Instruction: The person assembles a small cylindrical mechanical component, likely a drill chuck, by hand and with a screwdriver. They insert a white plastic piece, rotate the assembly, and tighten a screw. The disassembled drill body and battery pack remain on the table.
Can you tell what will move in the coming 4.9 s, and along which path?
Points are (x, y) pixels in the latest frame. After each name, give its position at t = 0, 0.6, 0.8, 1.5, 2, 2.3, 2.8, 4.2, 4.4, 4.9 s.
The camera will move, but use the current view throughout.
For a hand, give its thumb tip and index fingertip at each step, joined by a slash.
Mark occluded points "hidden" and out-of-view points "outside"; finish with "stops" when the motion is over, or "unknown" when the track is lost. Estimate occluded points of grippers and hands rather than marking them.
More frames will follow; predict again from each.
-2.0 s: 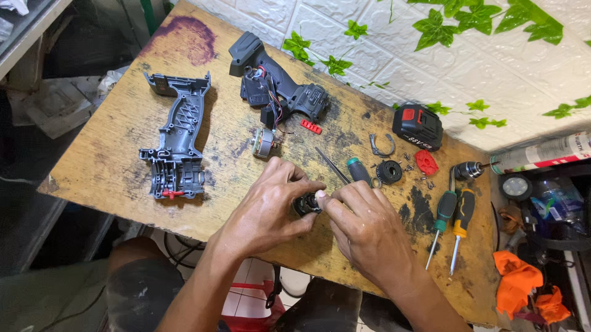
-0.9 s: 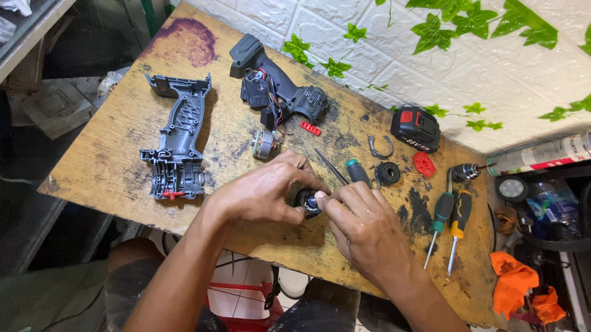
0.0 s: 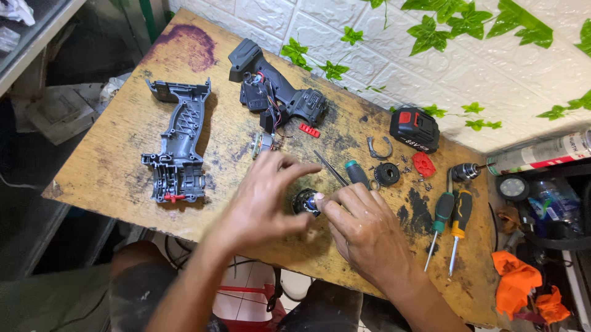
left hand: (308, 219)/(318, 169) (320, 216)/(307, 191) (320, 216)/(307, 195) (321, 216)/(308, 198) (319, 219)/(309, 200) (316, 222)/(310, 191) (314, 220)/(316, 189) (315, 222)/(308, 181) (301, 221)/(307, 187) (300, 221)/(305, 193)
right hand: (328, 215)/(325, 207) (323, 218)/(322, 207) (323, 218)/(325, 211) (324, 218)/(325, 212) (324, 217)/(325, 211) (323, 217)/(325, 211) (327, 216)/(326, 210) (314, 219)/(335, 188) (307, 218)/(331, 192) (309, 216)/(325, 193)

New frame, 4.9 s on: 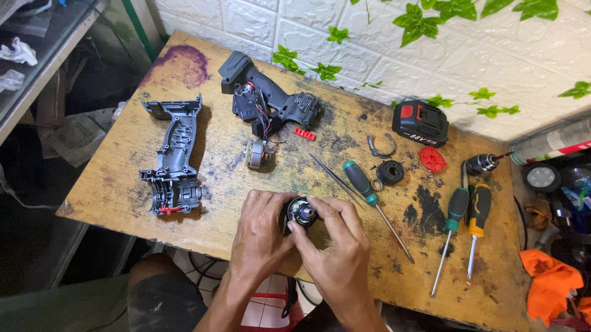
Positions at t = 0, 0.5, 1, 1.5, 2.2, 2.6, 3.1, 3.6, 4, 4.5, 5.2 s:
black and white cylindrical drill gearbox assembly: (300, 213) (300, 216) (300, 216) (303, 216) (301, 214) (292, 200) (284, 191) stops
left hand: (293, 227)/(296, 199) (295, 229)/(295, 201) (291, 233)/(296, 200) (304, 230)/(298, 200) (298, 231)/(296, 200) (290, 220)/(291, 184) (281, 206)/(286, 172) stops
right hand: (296, 222)/(309, 197) (294, 224)/(312, 199) (290, 227)/(308, 201) (300, 228)/(309, 203) (300, 228)/(311, 203) (292, 219)/(302, 193) (279, 208)/(291, 183) (277, 205)/(291, 181) (277, 205)/(292, 180) (276, 207)/(292, 180) (280, 210)/(292, 181)

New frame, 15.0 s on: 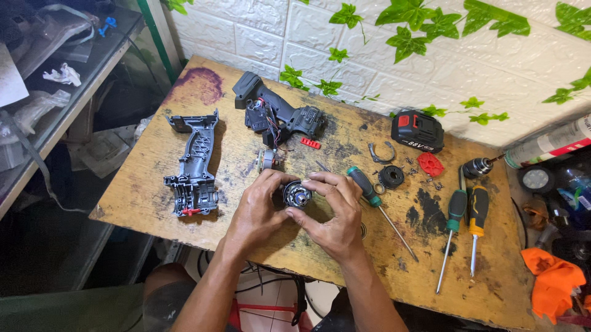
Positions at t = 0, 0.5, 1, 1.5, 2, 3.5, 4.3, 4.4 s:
black and white cylindrical drill gearbox assembly: (295, 195) (295, 195) (294, 196) (295, 193) (296, 194) (300, 195) (299, 186) (302, 185)
left hand: (295, 214)/(298, 181) (304, 215)/(297, 182) (301, 216)/(297, 182) (299, 211)/(296, 181) (305, 214)/(294, 181) (296, 217)/(299, 170) (302, 211)/(300, 161) (305, 212)/(305, 162)
right hand: (288, 210)/(304, 184) (287, 210)/(304, 186) (285, 213)/(301, 182) (297, 203)/(302, 182) (300, 200)/(300, 179) (295, 211)/(301, 173) (295, 202)/(312, 170) (292, 201)/(311, 172)

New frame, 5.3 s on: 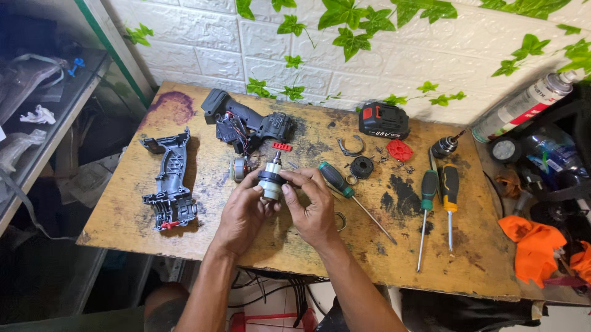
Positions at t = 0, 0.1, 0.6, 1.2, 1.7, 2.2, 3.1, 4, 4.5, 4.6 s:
black and white cylindrical drill gearbox assembly: (272, 180) (271, 179) (271, 182) (272, 182) (273, 186) (271, 200) (270, 210) (270, 211) (262, 211) (263, 211)
left hand: (260, 187)/(271, 165) (261, 186)/(270, 166) (263, 186)/(272, 179) (267, 186)/(273, 178) (279, 203)/(268, 169) (275, 222)/(259, 168) (284, 231)/(268, 199) (283, 232)/(268, 201) (279, 231)/(263, 200) (279, 231)/(262, 202)
right hand: (286, 184)/(281, 172) (286, 183)/(281, 171) (286, 181)/(280, 170) (286, 184)/(281, 172) (290, 186)/(284, 180) (284, 196)/(282, 191) (276, 217)/(266, 195) (271, 218)/(264, 199) (264, 209)/(265, 204) (268, 206)/(269, 203)

